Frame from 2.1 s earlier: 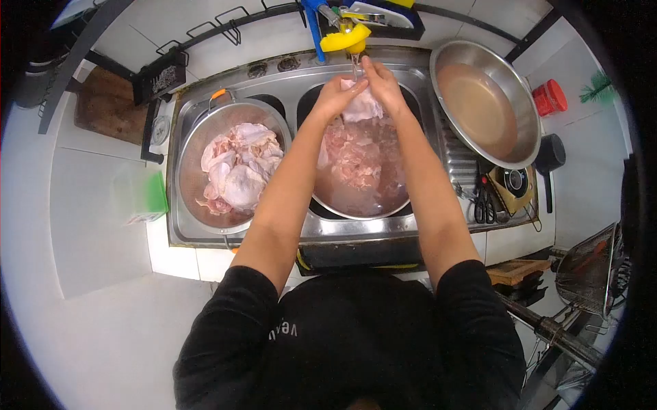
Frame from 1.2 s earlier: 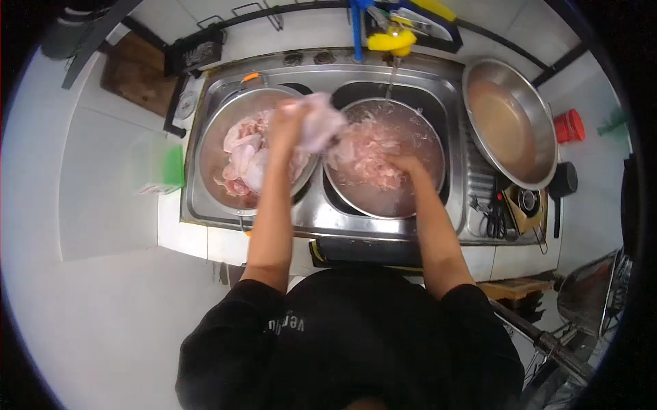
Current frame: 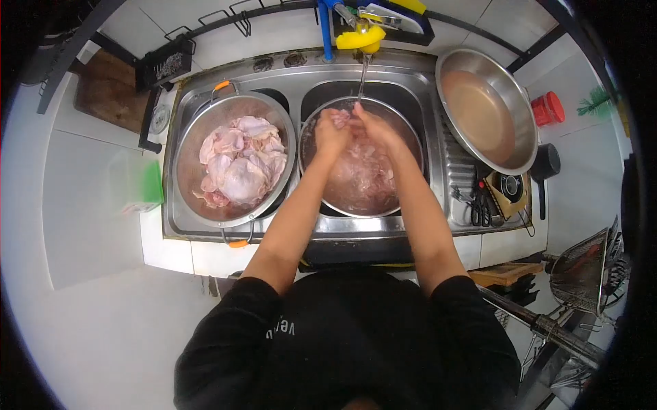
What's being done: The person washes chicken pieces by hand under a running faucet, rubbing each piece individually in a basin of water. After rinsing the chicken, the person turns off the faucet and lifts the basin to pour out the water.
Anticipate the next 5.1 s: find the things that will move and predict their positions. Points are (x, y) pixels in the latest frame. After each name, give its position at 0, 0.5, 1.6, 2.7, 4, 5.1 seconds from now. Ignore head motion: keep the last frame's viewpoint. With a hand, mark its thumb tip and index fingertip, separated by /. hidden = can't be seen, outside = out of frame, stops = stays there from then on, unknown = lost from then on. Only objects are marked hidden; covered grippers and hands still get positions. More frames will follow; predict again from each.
raw chicken piece: (343, 122) (356, 93) (355, 90) (361, 102) (367, 118) (363, 106)
left hand: (350, 124)/(334, 107) (352, 84)/(358, 90) (341, 72)/(351, 85) (364, 88)/(364, 87) (364, 84)/(365, 95) (342, 79)/(358, 85)
right hand: (353, 107)/(351, 116) (373, 83)/(362, 83) (357, 83)/(368, 77) (384, 74)/(375, 81) (370, 79)/(370, 88) (391, 75)/(375, 88)

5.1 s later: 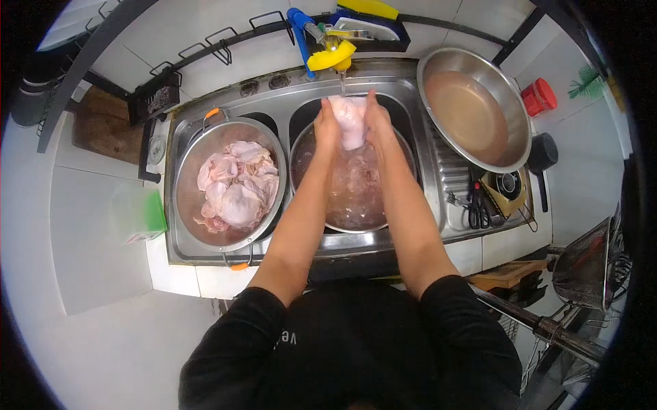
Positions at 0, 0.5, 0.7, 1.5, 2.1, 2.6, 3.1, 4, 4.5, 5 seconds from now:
raw chicken piece: (350, 120) (348, 122) (354, 113) (353, 126) (234, 178) (219, 182) stops
left hand: (323, 98)/(341, 101) (333, 83)/(329, 92) (327, 97)/(341, 108) (345, 104)/(343, 103) (231, 148)/(217, 141) (349, 172)/(332, 150) (335, 154)/(323, 154) (331, 146)/(338, 154) (320, 140)/(338, 150) (347, 148)/(338, 140)
right hand: (371, 87)/(358, 101) (346, 98)/(346, 100) (364, 88)/(360, 88) (367, 98)/(356, 109) (332, 170)/(328, 160) (360, 147)/(369, 129) (357, 181)/(348, 154) (358, 146)/(350, 150) (364, 144)/(374, 138) (366, 137)/(371, 136)

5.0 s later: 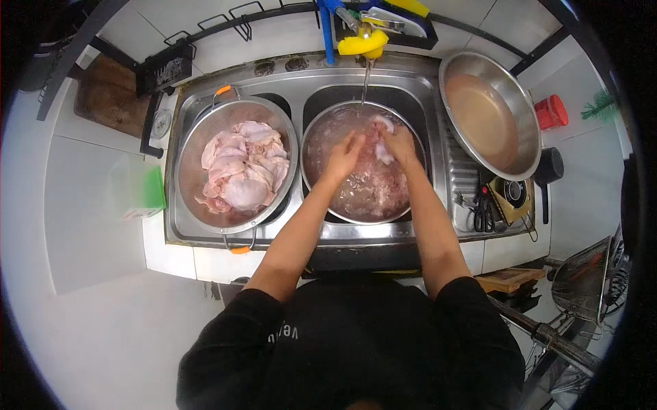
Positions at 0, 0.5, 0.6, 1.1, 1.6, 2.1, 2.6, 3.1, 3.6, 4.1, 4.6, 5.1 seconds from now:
raw chicken piece: (383, 140) (351, 115) (358, 114) (362, 98) (365, 91) (363, 110) (367, 105) (361, 97) (366, 119) (373, 110) (291, 127) (245, 147)
left hand: (364, 138)/(353, 129) (354, 110)/(358, 107) (353, 107)/(359, 105) (351, 89)/(349, 94) (351, 66)/(356, 75) (365, 81)/(367, 90) (350, 95)/(362, 88) (346, 82)/(357, 78) (359, 79)/(361, 88) (378, 78)/(375, 84) (286, 92)/(281, 97) (360, 107)/(363, 111)
right hand: (383, 129)/(386, 128) (370, 95)/(372, 93) (380, 84)/(364, 89) (372, 66)/(373, 72) (375, 67)/(375, 70) (358, 63)/(357, 72) (381, 76)/(371, 89) (376, 79)/(355, 94) (364, 78)/(362, 83) (385, 79)/(372, 87) (369, 148)/(368, 144) (366, 102)/(361, 102)

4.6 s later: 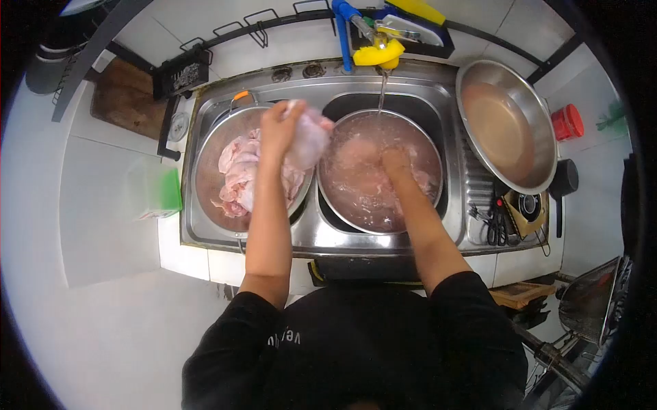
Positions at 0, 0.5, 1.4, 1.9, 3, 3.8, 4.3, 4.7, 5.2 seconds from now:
raw chicken piece: (307, 136) (263, 154) stops
raw chicken piece: hidden (385, 128) (382, 129) (388, 127) (371, 122) (378, 124) (385, 125) (381, 122) (379, 114)
left hand: (302, 101)/(298, 106) (376, 117)/(380, 121) (373, 115)/(380, 115) (370, 106)/(383, 108) (373, 107)/(365, 101) (363, 105)/(374, 105) (372, 107)/(379, 108) (369, 104)/(376, 102) (375, 105)/(374, 98)
right hand: (386, 157)/(384, 153) (383, 111)/(378, 111) (385, 114)/(392, 108) (401, 113)/(407, 108) (375, 113)/(367, 106) (385, 96)/(384, 97) (395, 92)/(388, 100) (393, 91)/(390, 96) (399, 97)/(395, 101)

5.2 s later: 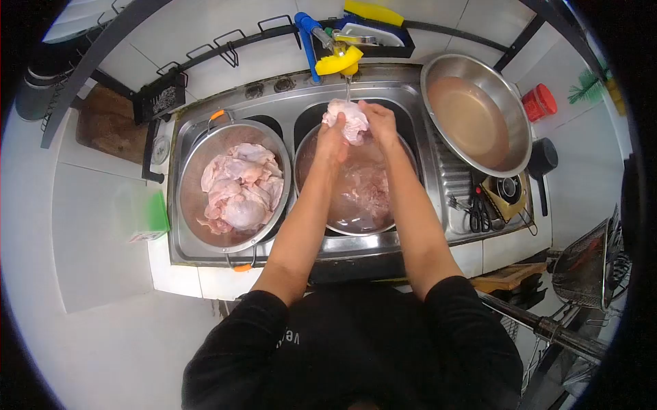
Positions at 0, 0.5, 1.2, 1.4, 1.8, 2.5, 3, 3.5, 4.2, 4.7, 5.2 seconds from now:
raw chicken piece: (348, 120) (348, 124) (357, 122) (353, 128) (347, 125) (266, 149) (230, 182) stops
raw chicken piece: hidden hidden hidden hidden hidden hidden (347, 131) (356, 122) (352, 128) (348, 107) (353, 122)
left hand: (343, 111)/(342, 104) (342, 114)/(343, 105) (344, 94)/(356, 108) (351, 108)/(354, 112) (330, 102)/(341, 106) (255, 127)/(251, 130) (323, 121)/(315, 118) (331, 103)/(344, 111) (335, 104)/(343, 105) (338, 94)/(347, 103) (339, 102)/(348, 108)
right hand: (365, 100)/(362, 106) (365, 106)/(365, 110) (362, 95)/(360, 105) (354, 94)/(352, 99) (373, 103)/(362, 111) (364, 152)/(370, 142) (343, 125)/(337, 111) (361, 100)/(355, 103) (365, 95)/(358, 103) (355, 93)/(352, 91) (375, 97)/(361, 105)

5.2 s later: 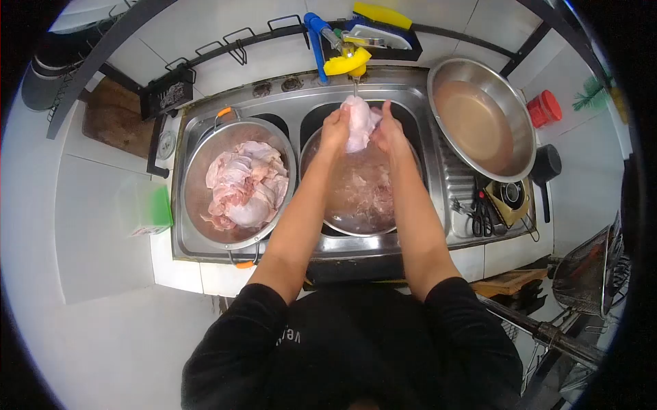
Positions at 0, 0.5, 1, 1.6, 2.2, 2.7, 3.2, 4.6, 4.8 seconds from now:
raw chicken piece: (359, 123) (355, 133) (312, 125) (237, 143) stops
raw chicken piece: hidden hidden hidden (358, 142) (352, 129) (352, 136) (343, 111) (362, 122) (359, 125)
left hand: (346, 103)/(354, 109) (343, 113)/(352, 116) (294, 104)/(298, 107) (346, 132)/(339, 130) (336, 106)/(345, 119) (336, 98)/(342, 124) (330, 102)/(333, 101) (357, 111)/(356, 112) (357, 121)/(353, 115)
right hand: (381, 99)/(368, 106) (364, 97)/(364, 115) (373, 162)/(376, 151) (363, 133)/(362, 124) (357, 99)/(355, 110) (348, 104)/(346, 104) (351, 108)/(364, 97) (373, 97)/(367, 102) (371, 100)/(361, 106)

